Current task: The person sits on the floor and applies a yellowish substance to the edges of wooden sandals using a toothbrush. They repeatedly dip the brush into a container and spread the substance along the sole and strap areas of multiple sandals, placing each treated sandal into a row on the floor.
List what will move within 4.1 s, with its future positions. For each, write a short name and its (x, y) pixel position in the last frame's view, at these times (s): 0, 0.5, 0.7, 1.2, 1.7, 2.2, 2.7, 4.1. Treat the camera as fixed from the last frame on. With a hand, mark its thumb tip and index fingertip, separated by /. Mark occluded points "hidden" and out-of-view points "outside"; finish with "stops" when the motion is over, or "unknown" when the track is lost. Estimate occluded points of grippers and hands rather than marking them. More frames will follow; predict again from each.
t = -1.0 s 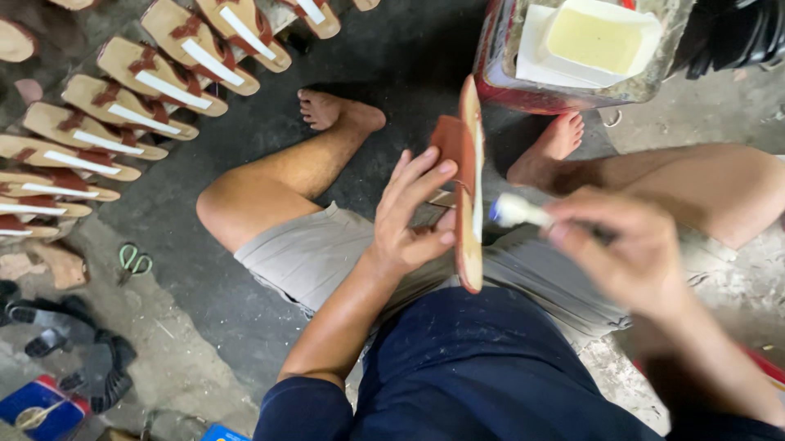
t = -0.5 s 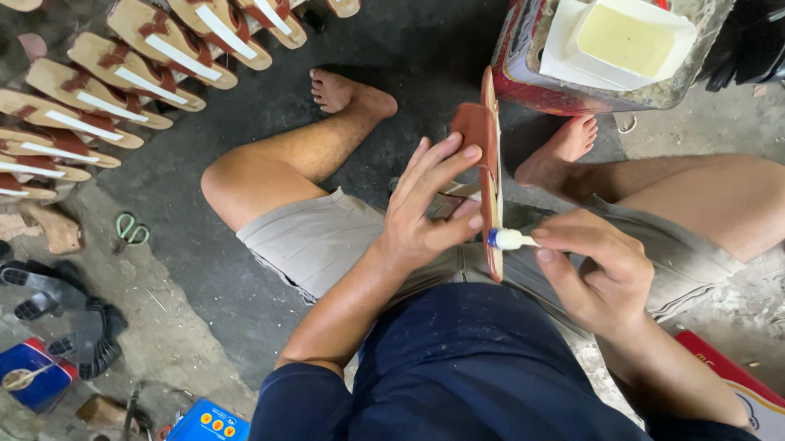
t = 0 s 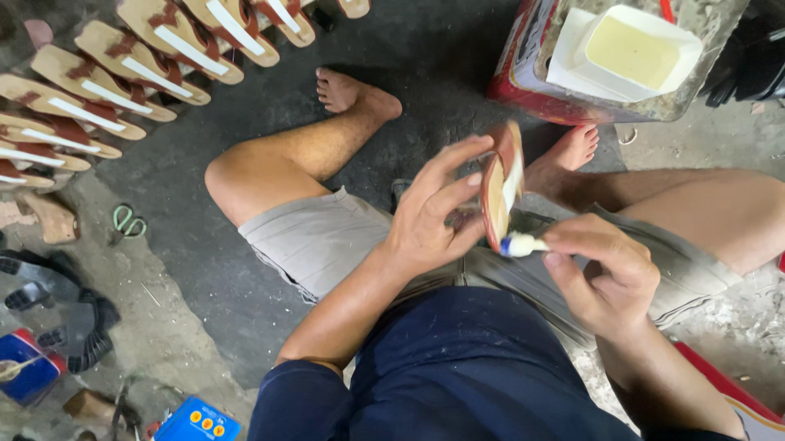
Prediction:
tan sandal with brown straps: (500, 190) (507, 227) (501, 234) (490, 231) (482, 216) (484, 213) (469, 181) (470, 179)
white and blue toothbrush: (548, 247) (563, 183) (563, 188) (559, 200) (542, 226) (545, 220) (515, 267) (517, 270)
left hand: (496, 217)/(478, 179) (492, 237)/(503, 173) (484, 234)/(499, 165) (481, 213)/(493, 156) (468, 193)/(478, 136) (473, 192)/(479, 135) (453, 175)/(460, 125) (454, 169)/(458, 123)
right hand: (549, 245)/(554, 235) (564, 190)/(569, 177) (564, 190)/(573, 181) (564, 198)/(571, 195) (545, 220)/(552, 219) (546, 219)/(556, 214) (512, 264)/(518, 259) (519, 267)/(521, 264)

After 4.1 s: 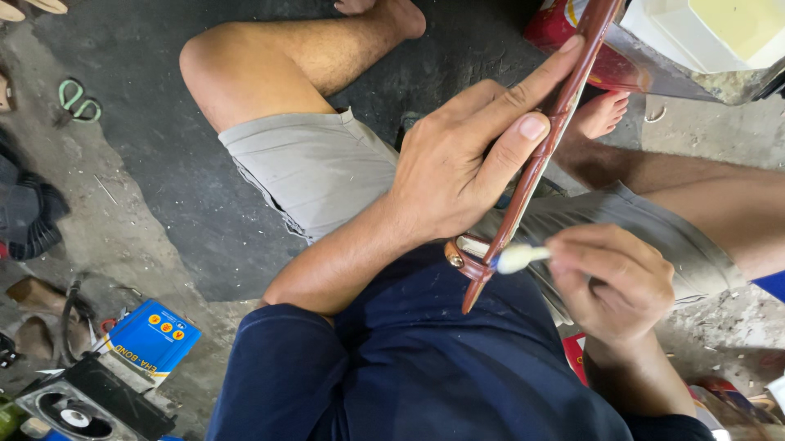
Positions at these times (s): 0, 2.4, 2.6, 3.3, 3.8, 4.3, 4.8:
white and blue toothbrush: (547, 254) hidden hidden outside (744, 86) outside (623, 181)
tan sandal with brown straps: hidden hidden hidden outside (486, 101) (512, 121) (566, 88)
left hand: (534, 123)/(554, 62) (473, 29)/(457, 12) (459, 33)/(475, 31) (434, 72)/outside (491, 136)/(472, 26) (519, 167)/(504, 70) (546, 180)/(535, 126)

